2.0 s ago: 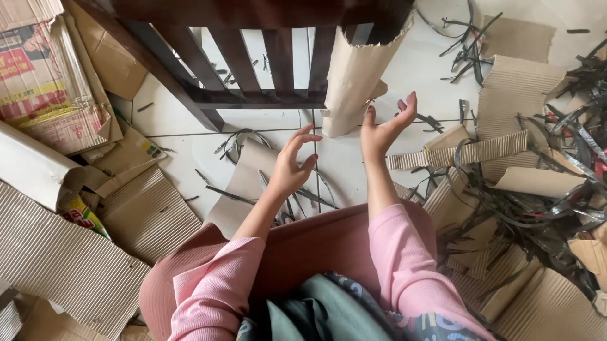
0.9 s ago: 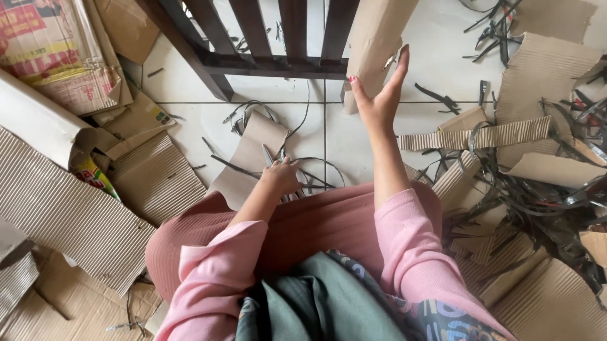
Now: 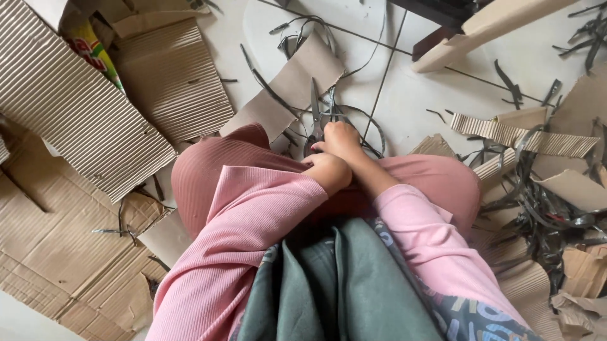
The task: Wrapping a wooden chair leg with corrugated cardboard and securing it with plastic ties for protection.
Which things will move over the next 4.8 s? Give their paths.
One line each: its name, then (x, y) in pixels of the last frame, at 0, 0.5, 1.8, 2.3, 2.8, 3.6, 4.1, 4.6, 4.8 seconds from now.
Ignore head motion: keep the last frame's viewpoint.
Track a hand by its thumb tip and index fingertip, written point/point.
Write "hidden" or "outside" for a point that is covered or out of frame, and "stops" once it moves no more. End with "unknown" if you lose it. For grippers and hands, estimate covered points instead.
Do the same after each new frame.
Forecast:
corrugated cardboard sleeve: (484, 27) (484, 27) (484, 27) (484, 27) outside (477, 18) (426, 72) (418, 75) (423, 83)
black-handled scissors: (318, 123) (339, 109) (364, 125) stops
black plastic tie: hidden hidden (484, 66) (535, 41) hidden hidden hidden hidden hidden
left hand: (339, 167)/(328, 159) (312, 99)/(304, 83) (416, 88)/(422, 84) (431, 95)/(449, 91) (432, 92)/(451, 89) (395, 129)/(411, 111) (392, 146)/(412, 125) (415, 159)/(437, 110) (426, 162)/(444, 101)
right hand: (314, 148)/(329, 139) (342, 128)/(354, 125) (544, 45)/(556, 41) (590, 5)/outside outside (478, 27)/(539, 4) (421, 101)/(464, 72) (403, 112)/(438, 75) (408, 117)/(437, 86)

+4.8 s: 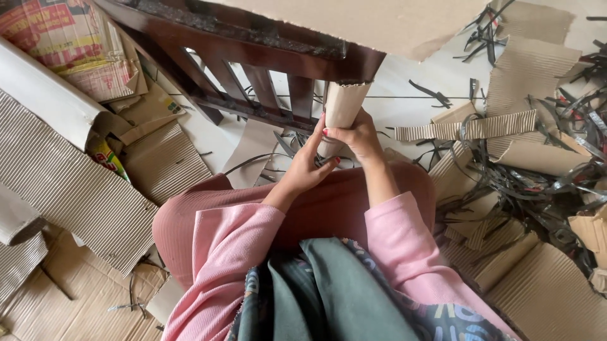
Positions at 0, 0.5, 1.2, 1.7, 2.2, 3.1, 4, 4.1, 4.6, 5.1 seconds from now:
black plastic tie: hidden hidden (372, 94) (375, 121) (378, 120) (355, 124) (352, 126) (353, 128) (340, 135) (352, 126)
left hand: (337, 159)/(325, 111) (332, 169)/(320, 118) (335, 169)/(326, 123) (338, 167)/(325, 125) (337, 167)/(326, 126) (338, 167)/(327, 129) (310, 117)/(317, 115) (317, 124)/(314, 111) (314, 132)/(316, 129) (341, 143)/(345, 144)
right hand: (320, 134)/(331, 106) (325, 128)/(362, 102) (406, 99)/(405, 92) (460, 107)/(465, 98) (448, 99)/(454, 96) (400, 75)/(405, 72) (363, 87)/(366, 89) (366, 88)/(365, 92) (347, 128)/(366, 106) (337, 111)/(366, 95)

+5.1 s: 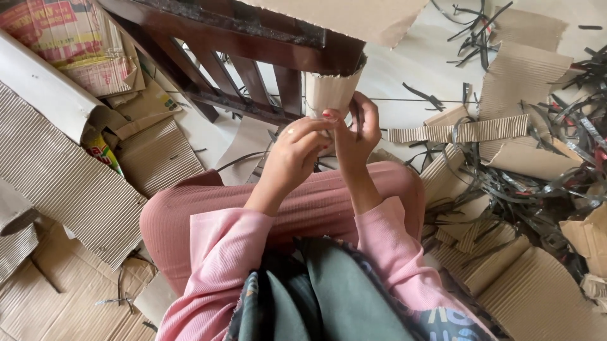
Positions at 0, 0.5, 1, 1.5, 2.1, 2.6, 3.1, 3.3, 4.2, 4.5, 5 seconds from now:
black plastic tie: (340, 125) (348, 115) (346, 120) (342, 121) (332, 116) (333, 123) (341, 117) stops
left hand: (329, 141)/(332, 142) (336, 119)/(350, 114) (336, 121)/(346, 115) (331, 114)/(339, 110) (325, 110)/(325, 91) (332, 127)/(333, 140) (314, 120)/(321, 127) (315, 119)/(321, 128) (314, 114)/(319, 130) (334, 122)/(332, 122) (334, 114)/(333, 115)
right hand: (326, 110)/(354, 95) (350, 113)/(348, 111) (330, 125)/(330, 127) (340, 113)/(334, 120) (338, 112)/(332, 118) (338, 117)/(334, 121) (363, 102)/(370, 110) (364, 99)/(369, 109) (353, 108)/(356, 116) (354, 113)/(356, 117) (323, 120)/(332, 124)

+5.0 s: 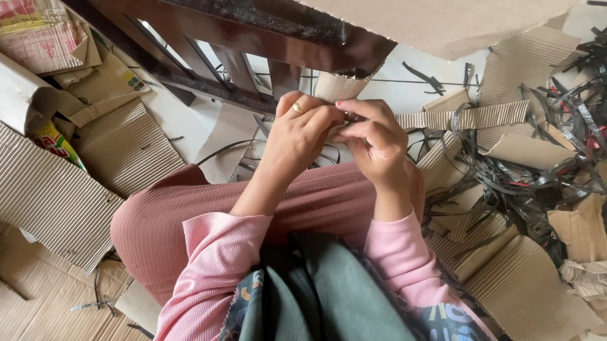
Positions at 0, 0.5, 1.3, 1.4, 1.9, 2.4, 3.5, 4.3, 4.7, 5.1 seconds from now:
black-handled scissors: hidden hidden hidden hidden hidden (278, 157) (311, 173) (379, 176) (379, 179) (374, 175)
left hand: (340, 118)/(339, 119) (341, 120)/(335, 97) (342, 128)/(341, 119) (341, 121)/(333, 119) (315, 113)/(310, 119) (291, 194)/(289, 187) (307, 190)/(296, 196) (343, 126)/(341, 118) (356, 135)/(350, 131) (354, 136)/(340, 140)
right hand: (329, 129)/(340, 133) (350, 106)/(350, 109) (346, 123)/(344, 125) (344, 125)/(344, 122) (373, 102)/(381, 120) (317, 170)/(323, 164) (313, 185)/(309, 179) (425, 216)/(361, 205) (418, 222)/(368, 211) (399, 202)/(368, 198)

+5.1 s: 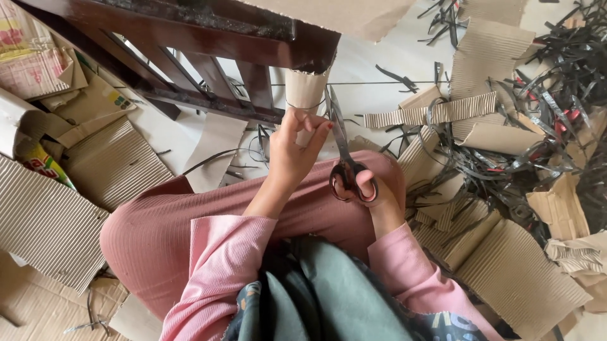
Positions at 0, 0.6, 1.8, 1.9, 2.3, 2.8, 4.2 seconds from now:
black-handled scissors: (346, 159) (344, 161) (344, 162) (358, 154) (362, 150) (344, 161) (325, 165)
black plastic tie: (318, 107) (320, 105) (318, 104) (318, 104) (321, 103) (325, 102) (305, 107)
left hand: (326, 126)/(313, 130) (323, 128)/(305, 143) (326, 138)/(306, 154) (333, 151)/(312, 165) (344, 112)/(337, 60) (327, 100)/(319, 86) (307, 132)/(301, 135)
right hand: (370, 181)/(346, 185) (381, 174)/(325, 187) (361, 182)/(340, 205) (372, 173)/(338, 193) (385, 164)/(340, 175) (391, 184)/(345, 195) (347, 189)/(333, 200)

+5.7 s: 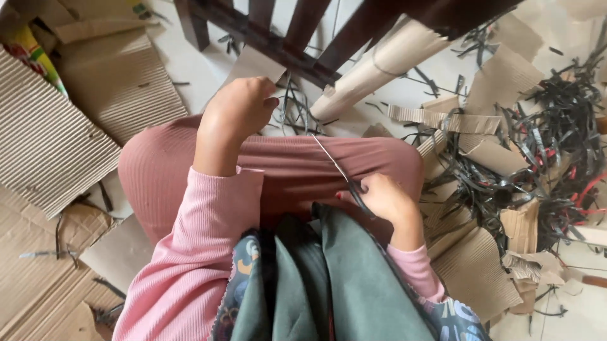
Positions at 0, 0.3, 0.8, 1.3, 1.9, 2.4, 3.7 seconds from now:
black-handled scissors: (348, 180) (307, 144) (299, 147) (304, 152) stops
tangle of black plastic ties: (296, 109) (296, 109) (296, 109) (292, 105) (300, 104) (297, 100) (318, 115)
left hand: (271, 103)/(273, 95) (256, 93)/(256, 84) (277, 111)/(274, 107) (285, 116)/(281, 116) (296, 111)/(295, 109) (296, 113)/(296, 102) (312, 102)/(321, 99)
right hand: (342, 192)/(365, 205) (303, 162)/(334, 169) (302, 157)/(323, 162) (303, 157)/(318, 162) stops

